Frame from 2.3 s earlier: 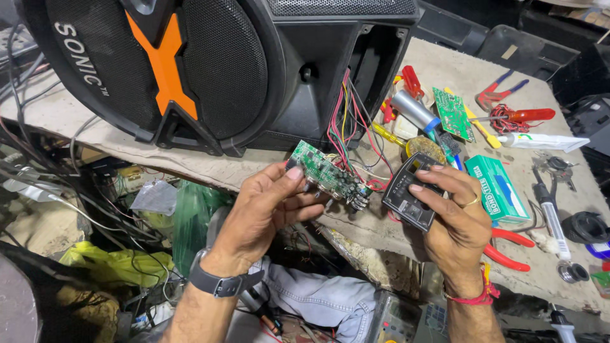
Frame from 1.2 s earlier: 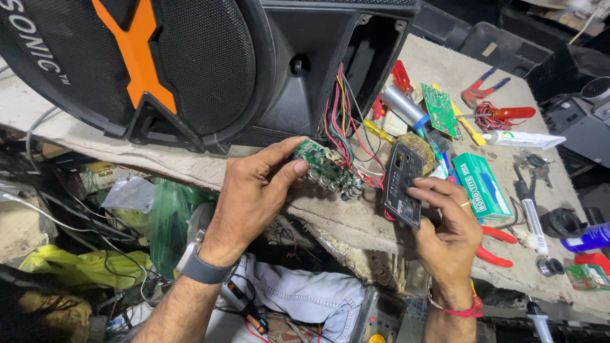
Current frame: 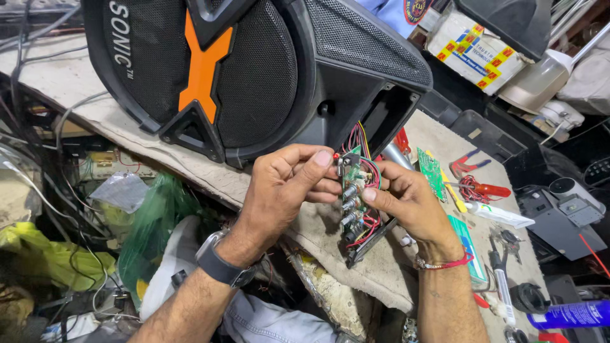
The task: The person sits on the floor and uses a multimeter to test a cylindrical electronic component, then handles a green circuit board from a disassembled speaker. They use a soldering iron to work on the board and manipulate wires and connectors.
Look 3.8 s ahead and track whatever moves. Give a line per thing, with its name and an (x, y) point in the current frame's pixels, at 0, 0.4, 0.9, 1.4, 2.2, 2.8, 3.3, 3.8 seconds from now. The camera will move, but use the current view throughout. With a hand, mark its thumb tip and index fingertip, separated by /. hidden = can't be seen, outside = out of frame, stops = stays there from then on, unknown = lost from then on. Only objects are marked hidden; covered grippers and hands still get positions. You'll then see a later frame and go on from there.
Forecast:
green circuit board with knobs and wires: (353, 193) (349, 184) (352, 185) (350, 179) (344, 184) stops
black control panel faceplate: (372, 238) (376, 235) (379, 236) (386, 237) (422, 234) stops
left hand: (324, 158)/(334, 154) (336, 196)/(336, 177) (331, 189)/(338, 175) (328, 188)/(332, 173) (329, 201)/(328, 176) (330, 203)/(329, 175) (333, 204)/(332, 176) (333, 204)/(333, 176)

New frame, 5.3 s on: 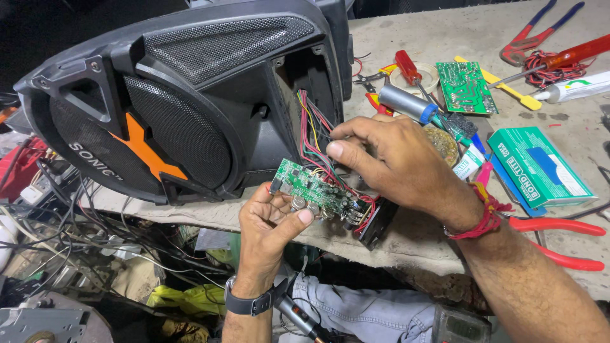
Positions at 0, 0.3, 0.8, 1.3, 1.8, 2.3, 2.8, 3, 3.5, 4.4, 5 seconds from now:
left hand: (308, 213)/(301, 186) (289, 206)/(298, 189) (276, 196)/(305, 197) (301, 207)/(306, 195) (302, 210)/(305, 200) (301, 207)/(308, 206) (312, 227)/(307, 199) (317, 228)/(310, 199) (319, 227)/(313, 202) (320, 230)/(313, 202) (316, 228)/(311, 204)
right hand: (335, 151)/(338, 140) (345, 136)/(352, 109) outside/(419, 296) (419, 219)/(439, 178) (369, 144)/(382, 140) (417, 209)/(396, 181) outside/(400, 272) (340, 285)/(358, 219) (320, 267)/(345, 208) (322, 253)/(345, 211) (322, 255)/(345, 210)

